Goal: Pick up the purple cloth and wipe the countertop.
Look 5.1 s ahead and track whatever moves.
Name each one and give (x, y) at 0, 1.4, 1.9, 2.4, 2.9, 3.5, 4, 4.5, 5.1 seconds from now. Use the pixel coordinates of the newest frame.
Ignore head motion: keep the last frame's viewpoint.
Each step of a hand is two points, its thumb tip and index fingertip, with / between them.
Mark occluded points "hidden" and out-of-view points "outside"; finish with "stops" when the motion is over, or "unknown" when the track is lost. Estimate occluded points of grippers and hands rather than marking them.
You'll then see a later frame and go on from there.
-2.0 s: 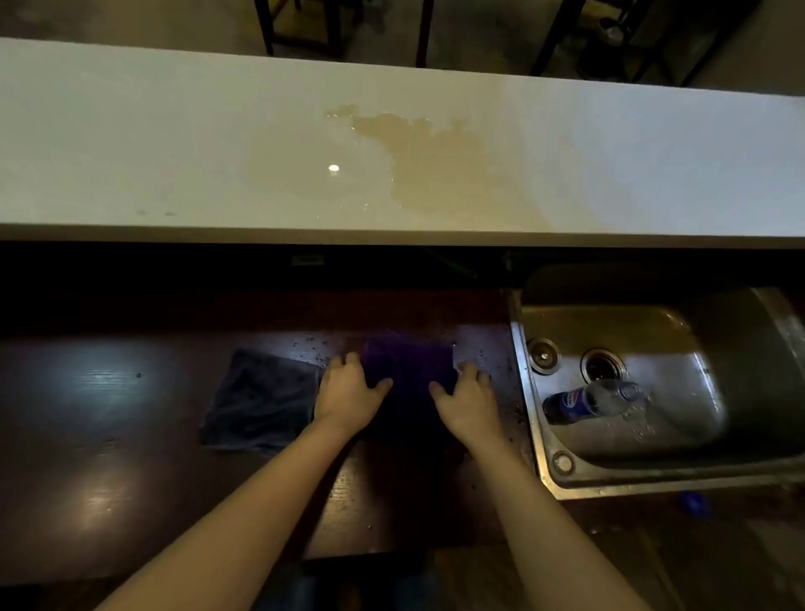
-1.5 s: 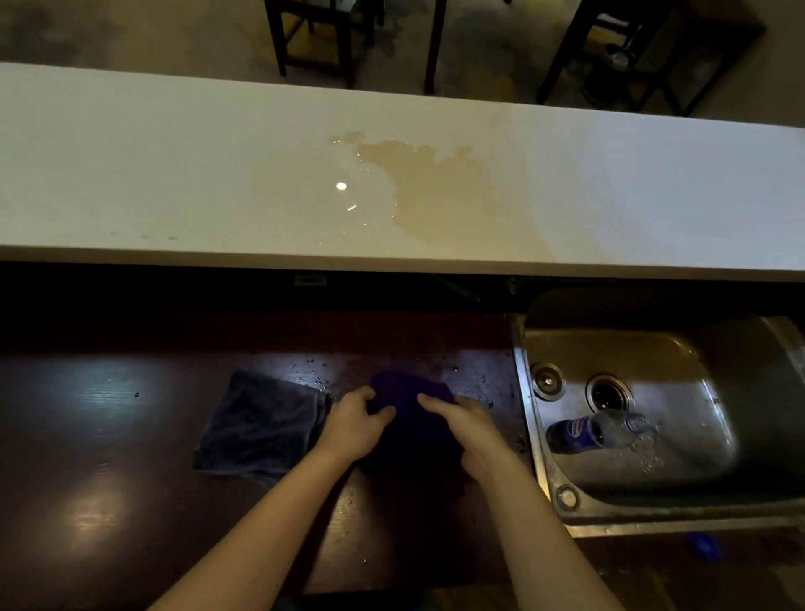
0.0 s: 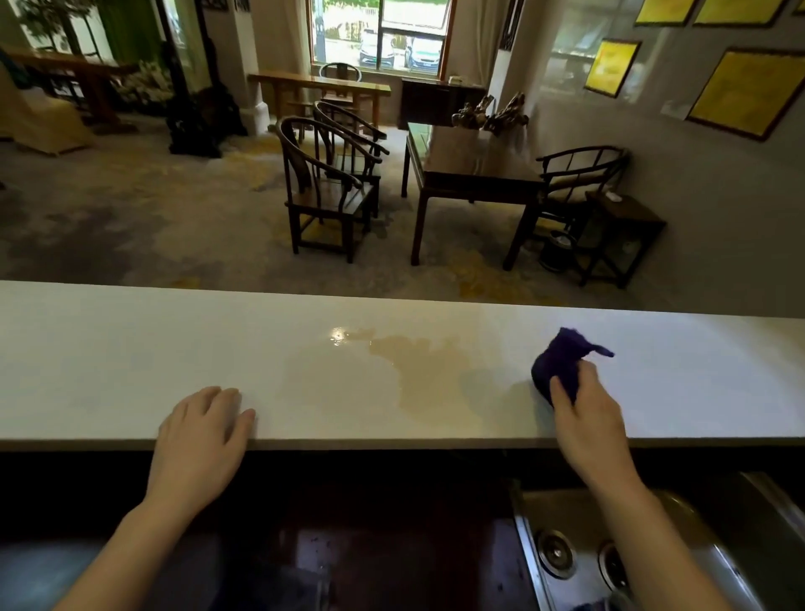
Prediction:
purple cloth: (562, 362) (335, 383) (475, 366) (464, 342) (349, 331) (310, 378) (461, 385) (483, 359) (358, 331)
right hand: (551, 380)/(554, 365) (309, 417)/(316, 389) (450, 384)/(456, 366) (433, 345)/(438, 336) (316, 346)/(320, 336) (291, 412)/(293, 389) (444, 414)/(444, 392) (459, 368)/(460, 355) (327, 345)/(328, 332)

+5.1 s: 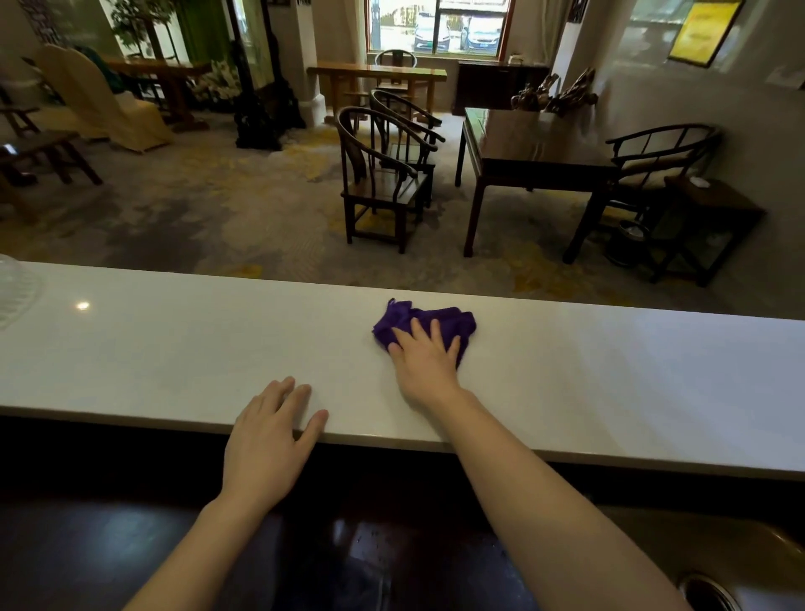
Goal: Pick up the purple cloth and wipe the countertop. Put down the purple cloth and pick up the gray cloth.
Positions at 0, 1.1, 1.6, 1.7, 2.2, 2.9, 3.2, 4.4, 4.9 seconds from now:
purple cloth: (425, 328) (498, 394) (466, 418) (460, 443) (475, 535) outside outside (480, 592) (480, 592)
gray cloth: (333, 586) (333, 586) (333, 586) (333, 586) (333, 586) (333, 586) (333, 586) (341, 602) (361, 476)
left hand: (320, 413)/(302, 393) (316, 419)/(302, 391) (366, 430)/(351, 393) (388, 420)/(380, 393) (438, 468)/(445, 450) (445, 607)/(439, 577) (438, 608)/(431, 567) (321, 561)/(321, 566) (330, 424)/(334, 418)
right hand: (394, 341)/(394, 327) (460, 425)/(469, 392) (487, 392)/(471, 400) (486, 389)/(462, 393) (512, 451)/(484, 440) outside/(500, 597) outside/(516, 596) (351, 547)/(349, 550) (403, 436)/(380, 426)

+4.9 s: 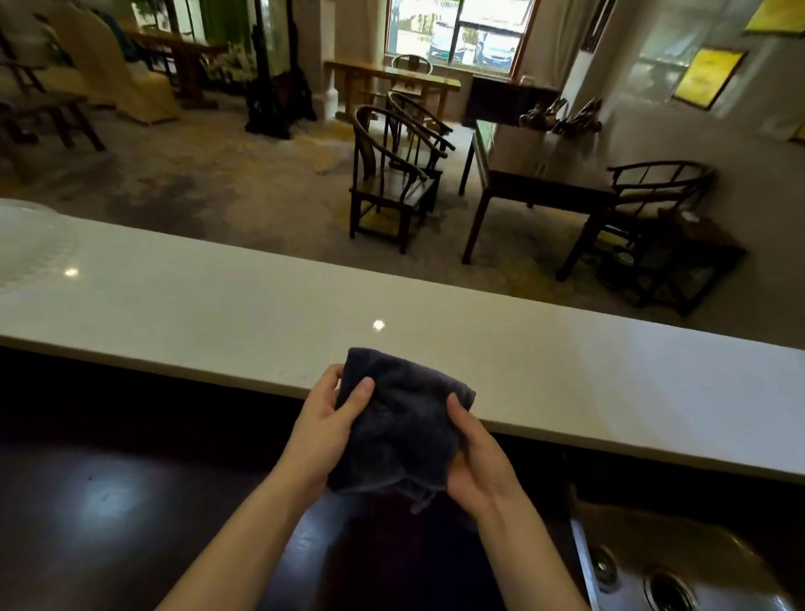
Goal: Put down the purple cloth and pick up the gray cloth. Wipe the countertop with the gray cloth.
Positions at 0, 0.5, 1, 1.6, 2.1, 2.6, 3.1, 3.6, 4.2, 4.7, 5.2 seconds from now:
gray cloth: (399, 426) (486, 378) (624, 368) (442, 368) (404, 363) (526, 363) (545, 340) (419, 306) (400, 357) (521, 367) (520, 331)
left hand: (373, 379)/(373, 377) (382, 354)/(376, 332) (355, 387)/(335, 368) (354, 389)/(334, 364) (349, 393)/(334, 364) (352, 391)/(335, 364) (354, 387)/(335, 362) (354, 387)/(336, 358) (351, 403)/(325, 367) (357, 394)/(328, 370) (357, 391)/(330, 364)
right hand: (437, 395)/(410, 390) (506, 353)/(490, 343) (599, 397)/(597, 374) (405, 392)/(413, 348) (392, 403)/(375, 357) (516, 396)/(506, 356) (511, 350)/(518, 326) (387, 327)/(391, 300) (392, 407)/(374, 360) (508, 406)/(496, 361) (486, 340)/(488, 321)

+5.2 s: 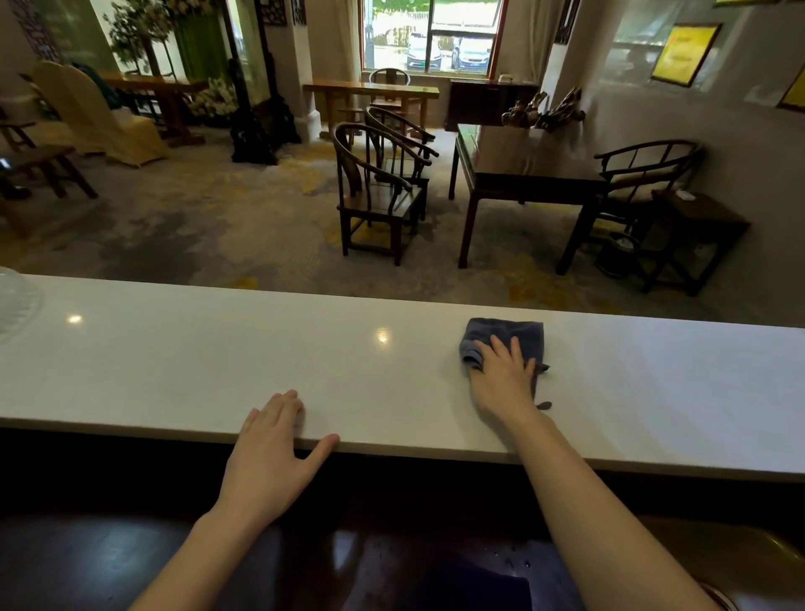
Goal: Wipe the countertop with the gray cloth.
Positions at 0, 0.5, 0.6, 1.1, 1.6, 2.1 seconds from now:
gray cloth: (504, 349) (351, 349) (339, 357) (325, 411) (341, 539) outside
left hand: (333, 435)/(304, 407) (335, 432)/(302, 398) (332, 431)/(302, 392) (308, 422)/(280, 393) (306, 497)/(319, 483) (304, 588)/(301, 593)
right hand: (474, 359)/(475, 337) (327, 377)/(324, 346) (320, 391)/(312, 357) (341, 400)/(324, 403) (370, 479)/(345, 475) (354, 610)/(360, 593)

